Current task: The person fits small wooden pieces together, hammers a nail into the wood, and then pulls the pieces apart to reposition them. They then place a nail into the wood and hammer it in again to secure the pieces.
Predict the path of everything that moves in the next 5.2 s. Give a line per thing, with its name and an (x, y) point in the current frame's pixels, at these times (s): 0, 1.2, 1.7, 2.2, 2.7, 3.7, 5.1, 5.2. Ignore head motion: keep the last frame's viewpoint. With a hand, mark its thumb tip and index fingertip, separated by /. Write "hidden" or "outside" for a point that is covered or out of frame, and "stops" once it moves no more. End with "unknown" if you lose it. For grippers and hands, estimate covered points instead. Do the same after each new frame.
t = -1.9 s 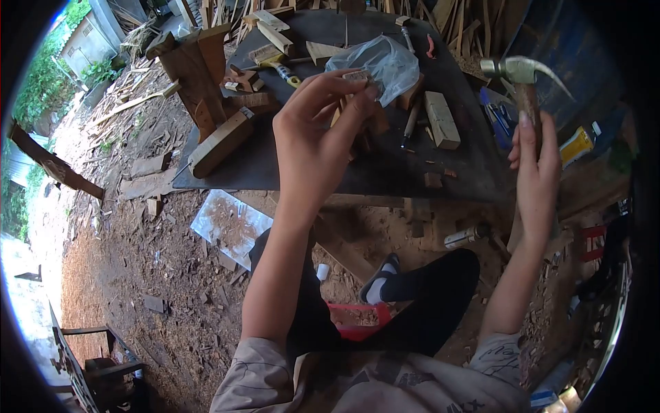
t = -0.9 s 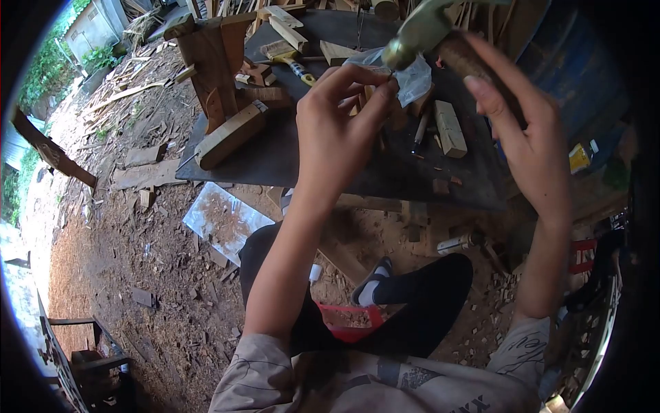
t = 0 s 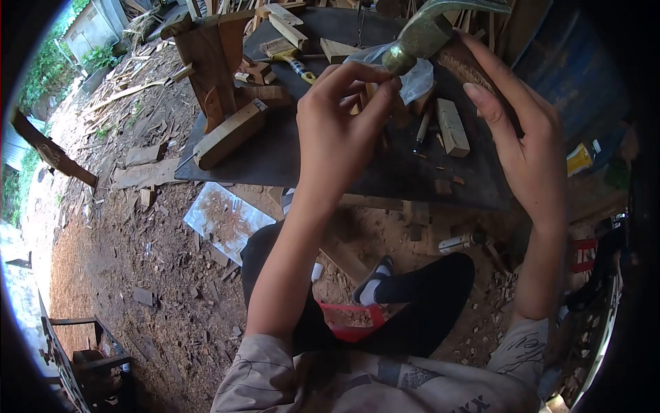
claw hammer with wooden handle: (462, 60) (507, 44) (507, 38) (519, 35) (517, 37) (488, 29) (444, 42) (455, 42)
small wooden block: (382, 89) (382, 90) (382, 91) (381, 89) (383, 80) (380, 71) stops
left hand: (390, 85)/(382, 81) (394, 86)/(388, 77) (394, 86)/(385, 77) (394, 88)/(385, 77) (396, 90)/(358, 60) (396, 78)/(354, 60) (392, 76)/(354, 69) (395, 75)/(355, 68)
right hand: (473, 88)/(467, 36) (513, 79)/(506, 37) (502, 62)/(508, 22) (519, 68)/(518, 29) (518, 69)/(513, 26) (479, 50)/(486, 10) (463, 54)/(471, 16) (462, 56)/(470, 17)

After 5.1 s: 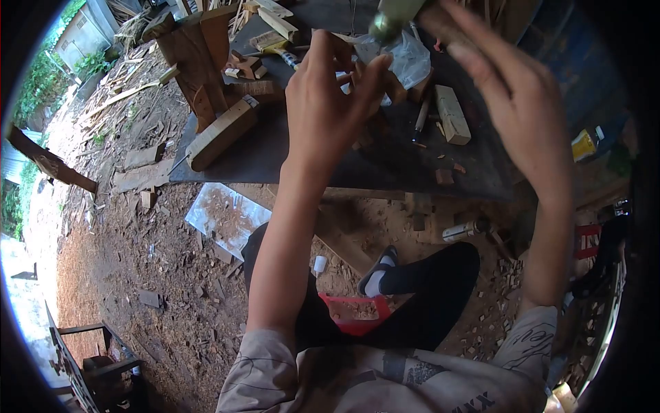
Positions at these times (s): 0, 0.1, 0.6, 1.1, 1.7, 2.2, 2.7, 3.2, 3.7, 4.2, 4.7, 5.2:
claw hammer with wooden handle: (441, 25) (453, 24) (506, 30) (503, 111) (511, 137) (544, 180) (536, 186) (538, 183) (551, 182) (569, 181) (546, 175) (559, 149)
small wooden block: (369, 58) (371, 57) (372, 58) (399, 87) (419, 119) (487, 173) (481, 171) (482, 171) (481, 171) (481, 171) (482, 171) (462, 129)
left hand: (386, 64)/(345, 58) (390, 62)/(347, 56) (391, 67)/(346, 47) (404, 101)/(375, 70) (432, 147)/(387, 103) (496, 181)/(491, 151) (482, 180)/(475, 160) (479, 179)/(474, 159) (477, 179)/(474, 158) (478, 180)/(476, 159) (478, 180)/(475, 161) (466, 129)/(458, 108)
right hand: (463, 37)/outside (462, 39)/outside (515, 57)/(508, 21) (505, 127)/(506, 87) (512, 154)/(515, 122) (544, 191)/(550, 166) (537, 197)/(543, 169) (539, 196)/(546, 166) (552, 197)/(560, 166) (559, 195)/(573, 163) (546, 190)/(550, 156) (554, 171)/(560, 138)

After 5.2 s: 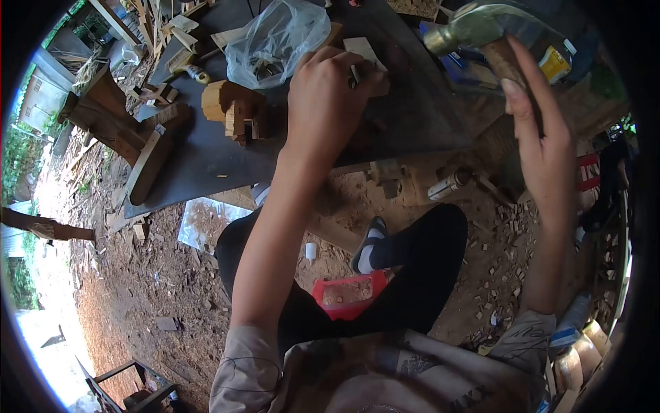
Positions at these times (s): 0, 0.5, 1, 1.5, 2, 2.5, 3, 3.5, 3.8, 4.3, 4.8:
claw hammer with wooden handle: (503, 62) (470, 17) (414, 38) (421, 21) (400, 43) (408, 57) (423, 59) (492, 127) (506, 143) (500, 154) (500, 127)
small wooden block: (371, 78) (375, 83) (374, 80) (375, 80) (373, 81) (371, 80) (368, 67) (404, 108) (417, 115) (423, 120) (425, 114)
small metal nail: hidden hidden hidden hidden hidden hidden (371, 63) (395, 89) (409, 105) (428, 131) (433, 125)
left hand: (376, 76)/(359, 56) (376, 79)/(358, 62) (369, 82)/(356, 67) (373, 79)/(353, 65) (371, 81)/(352, 66) (372, 82)/(353, 69) (379, 76)/(362, 56) (415, 113)/(410, 93) (424, 114)/(418, 104) (403, 128)/(416, 112) (412, 122)/(412, 109)
right hand: (504, 93)/(501, 47) (448, 28)/outside (442, 47)/(426, 5) (423, 39)/(428, 33) (371, 62)/(389, 55) (375, 65)/(389, 54) (379, 60)/(400, 68) (487, 140)/(489, 131) (500, 155)/(499, 146) (496, 165)/(498, 153) (494, 140)/(502, 108)

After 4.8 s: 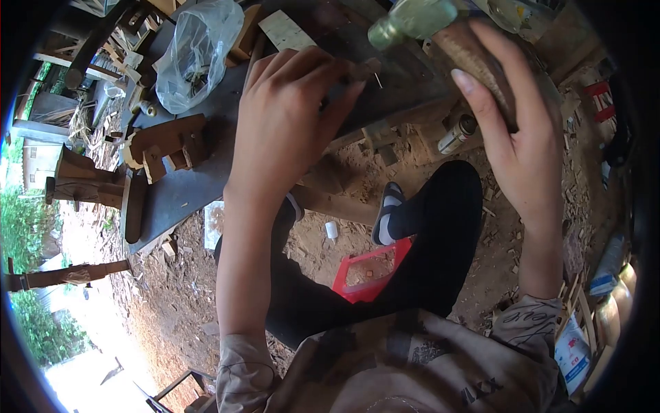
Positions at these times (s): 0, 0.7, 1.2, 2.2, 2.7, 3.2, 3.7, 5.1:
claw hammer with wooden handle: (469, 58) (507, 53) (503, 46) (454, 68) (462, 61) (502, 31) (520, 38) (443, 92)
small wooden block: (363, 70) (362, 78) (364, 76) (362, 76) (361, 76) (361, 76) (362, 76) (295, 75)
left hand: (350, 86)/(345, 70) (349, 94)/(348, 78) (347, 94)/(344, 76) (344, 95)/(344, 79) (342, 94)/(339, 80) (343, 97)/(336, 89) (341, 100)/(334, 91) (286, 99)/(272, 88)
right hand: (463, 79)/(465, 31) (485, 81)/(492, 23) (493, 76)/(501, 27) (456, 92)/(450, 38) (468, 84)/(467, 22) (487, 69)/(496, 13) (508, 64)/(512, 12) (439, 111)/(438, 74)

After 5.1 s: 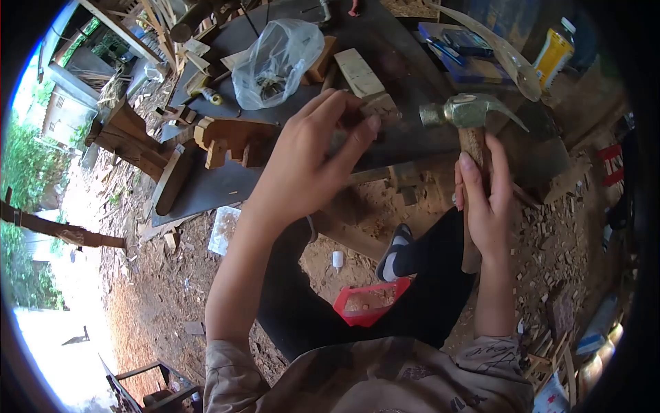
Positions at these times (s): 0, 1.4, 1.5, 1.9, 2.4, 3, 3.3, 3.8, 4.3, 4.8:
claw hammer with wooden handle: (472, 145) (483, 149) (493, 145) (490, 147) (515, 161) (468, 167) (456, 164) stops
small wooden block: (379, 109) (415, 138) (416, 138) (416, 139) (409, 121) (245, 165) (165, 163) (184, 136) (178, 123) (192, 120)
small metal nail: hidden (419, 138) (421, 135) (422, 135) (407, 106) (228, 151) (208, 141) (184, 128) (178, 132) (184, 125)
left hand: (372, 125)/(357, 114) (406, 151)/(405, 128) (406, 152)/(404, 127) (406, 150)/(403, 128) (395, 135)/(387, 122) (216, 181)/(243, 172) (153, 184)/(165, 169) (181, 148)/(173, 134) (163, 125)/(170, 112) (176, 118)/(178, 106)
right hand: (467, 158)/(470, 131) (476, 165)/(480, 120) (488, 155)/(489, 109) (489, 155)/(486, 115) (507, 170)/(521, 133) (460, 179)/(471, 148) (447, 175)/(459, 143) stops

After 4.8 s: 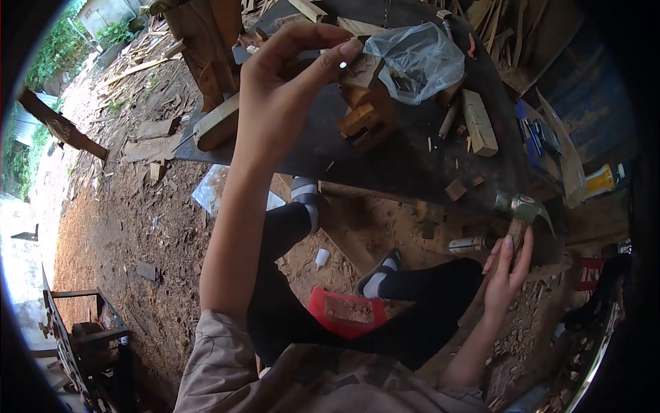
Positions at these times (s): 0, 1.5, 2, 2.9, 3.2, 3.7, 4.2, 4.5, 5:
claw hammer with wooden handle: (515, 233) (427, 56) (465, 68) (502, 91) (500, 94) (550, 135) (530, 144) stops
small wooden block: (361, 68) (362, 70) (405, 68) (445, 80) (442, 82) (455, 90) (449, 85) (460, 89) (451, 84)
small metal nail: (344, 65) (354, 65) (402, 57) (442, 68) (443, 68) (451, 76) (445, 69) (459, 75) (447, 69)
orange-brown carved wooden assembly: (367, 112) (366, 99) (384, 92) (404, 100) (402, 101) (411, 99) (404, 95) (416, 98) (407, 97)
left hand: (348, 50)/(345, 38) (366, 107)/(346, 58) (414, 108)/(388, 51) (437, 103)/(421, 66) (441, 102)/(423, 72) (447, 108)/(433, 72) (443, 101)/(423, 69) (452, 106)/(433, 71) (446, 103)/(424, 71)
right hand: (510, 239)/(522, 219) (376, 65)/(400, 75) (421, 65)/(435, 79) (460, 85)/(467, 94) (459, 85)/(467, 91) (540, 132)/(525, 133) (523, 154)/(524, 135) stops

